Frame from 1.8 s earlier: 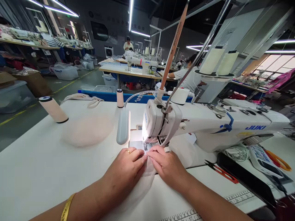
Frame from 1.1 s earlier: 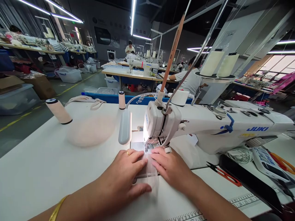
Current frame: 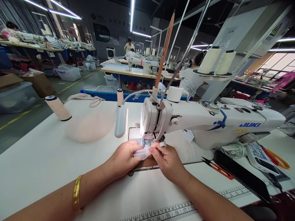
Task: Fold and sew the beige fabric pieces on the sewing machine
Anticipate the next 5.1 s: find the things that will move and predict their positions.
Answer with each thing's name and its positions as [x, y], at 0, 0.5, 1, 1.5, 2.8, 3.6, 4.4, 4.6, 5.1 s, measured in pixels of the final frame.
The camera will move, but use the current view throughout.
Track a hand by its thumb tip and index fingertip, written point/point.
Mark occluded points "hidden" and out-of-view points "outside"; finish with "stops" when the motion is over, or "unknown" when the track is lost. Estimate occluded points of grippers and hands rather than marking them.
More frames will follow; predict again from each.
sheer beige fabric piece: [143, 153] [143, 162] [142, 162] [141, 152] [142, 159] [143, 161] [144, 153] stops
left hand: [143, 154]/[137, 162] [139, 158]/[143, 164] [139, 158]/[143, 160] [144, 154]/[136, 161] [137, 154]/[143, 158] [135, 158]/[145, 161] [138, 152]/[144, 157] [136, 153]/[143, 159] [136, 152]/[141, 157]
right hand: [152, 147]/[152, 157] [146, 166]/[152, 171] [148, 159]/[149, 164] [150, 145]/[148, 153] [145, 170]/[152, 166] [151, 163]/[152, 168] [151, 159]/[148, 162] [151, 158]/[147, 161] [150, 157]/[145, 159]

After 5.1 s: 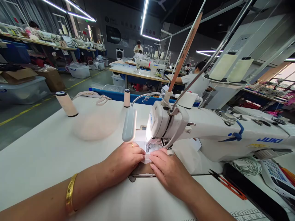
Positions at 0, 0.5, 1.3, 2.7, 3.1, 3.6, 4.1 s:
sheer beige fabric piece: [147, 156] [147, 152] [147, 164] [148, 163] [148, 160] [148, 150] [145, 147]
left hand: [140, 156]/[145, 162] [141, 151]/[144, 157] [140, 160]/[136, 170] [143, 161]/[147, 167] [137, 165]/[145, 172] [140, 154]/[147, 160] [140, 153]/[143, 148]
right hand: [155, 163]/[149, 164] [154, 160]/[149, 158] [159, 169]/[157, 174] [159, 167]/[150, 167] [159, 166]/[150, 166] [162, 160]/[153, 158] [162, 158]/[152, 153]

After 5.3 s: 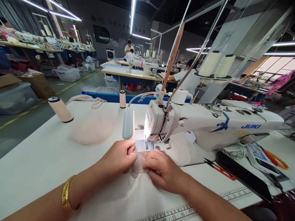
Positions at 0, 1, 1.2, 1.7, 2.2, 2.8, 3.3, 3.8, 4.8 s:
sheer beige fabric piece: [138, 165] [145, 162] [146, 161] [145, 164] [144, 163] [148, 163] [148, 160] [147, 159] [146, 150]
left hand: [133, 158]/[128, 155] [149, 158]/[137, 165] [148, 158]/[139, 166] [149, 160]/[143, 161] [145, 157]/[141, 163] [144, 157]/[149, 163] [142, 153]/[148, 155] [142, 152]/[148, 152] [143, 153]/[146, 158]
right hand: [151, 169]/[145, 172] [150, 157]/[151, 161] [151, 157]/[153, 161] [152, 158]/[154, 163] [151, 157]/[151, 161] [153, 154]/[151, 161] [157, 155]/[152, 160] [156, 153]/[151, 156] [155, 148]/[153, 154]

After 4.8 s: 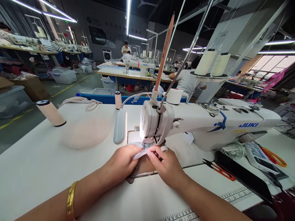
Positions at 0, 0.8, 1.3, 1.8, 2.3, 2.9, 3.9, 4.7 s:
sheer beige fabric piece: [142, 153] [143, 163] [142, 160] [141, 157] [139, 152] [149, 157] [144, 156] [140, 147]
left hand: [139, 156]/[142, 162] [133, 165]/[142, 171] [134, 161]/[142, 166] [136, 155]/[142, 160] [138, 154]/[140, 153] [139, 163]/[140, 165] [140, 160]/[143, 166] [138, 144]/[138, 145]
right hand: [151, 151]/[149, 158] [158, 166]/[153, 172] [156, 162]/[146, 165] [155, 158]/[145, 159] [153, 162]/[145, 165] [166, 151]/[160, 155] [156, 161]/[147, 165] [156, 155]/[145, 151]

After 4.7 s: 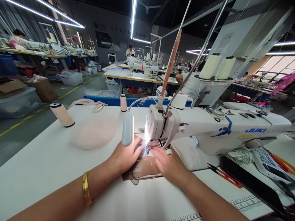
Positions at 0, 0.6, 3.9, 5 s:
sheer beige fabric piece: [146, 149] [106, 146] [93, 134] [93, 134]
sheer beige fabric piece: hidden hidden [158, 199] [169, 168]
left hand: [143, 146]/[143, 147] [126, 135]/[120, 138] [167, 184]/[156, 182] [145, 185]/[140, 202]
right hand: [161, 157]/[150, 153] [157, 167]/[143, 166] [171, 211]/[165, 205] [208, 165]/[202, 159]

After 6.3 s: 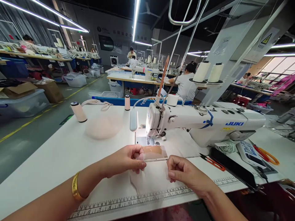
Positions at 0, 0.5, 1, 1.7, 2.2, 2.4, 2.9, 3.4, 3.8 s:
sheer beige fabric piece: [151, 176] [144, 173] [148, 168] stops
left hand: [151, 166]/[140, 162] [151, 159]/[142, 160] [151, 152]/[146, 161] [151, 151]/[144, 156] [149, 151]/[144, 155] stops
right hand: [168, 173]/[173, 174] [150, 159]/[153, 158] [148, 152]/[149, 151] [149, 152]/[150, 153] [151, 150]/[151, 155] [151, 151]/[152, 156] [150, 151]/[149, 152] [150, 151]/[152, 155] [150, 152]/[152, 156]

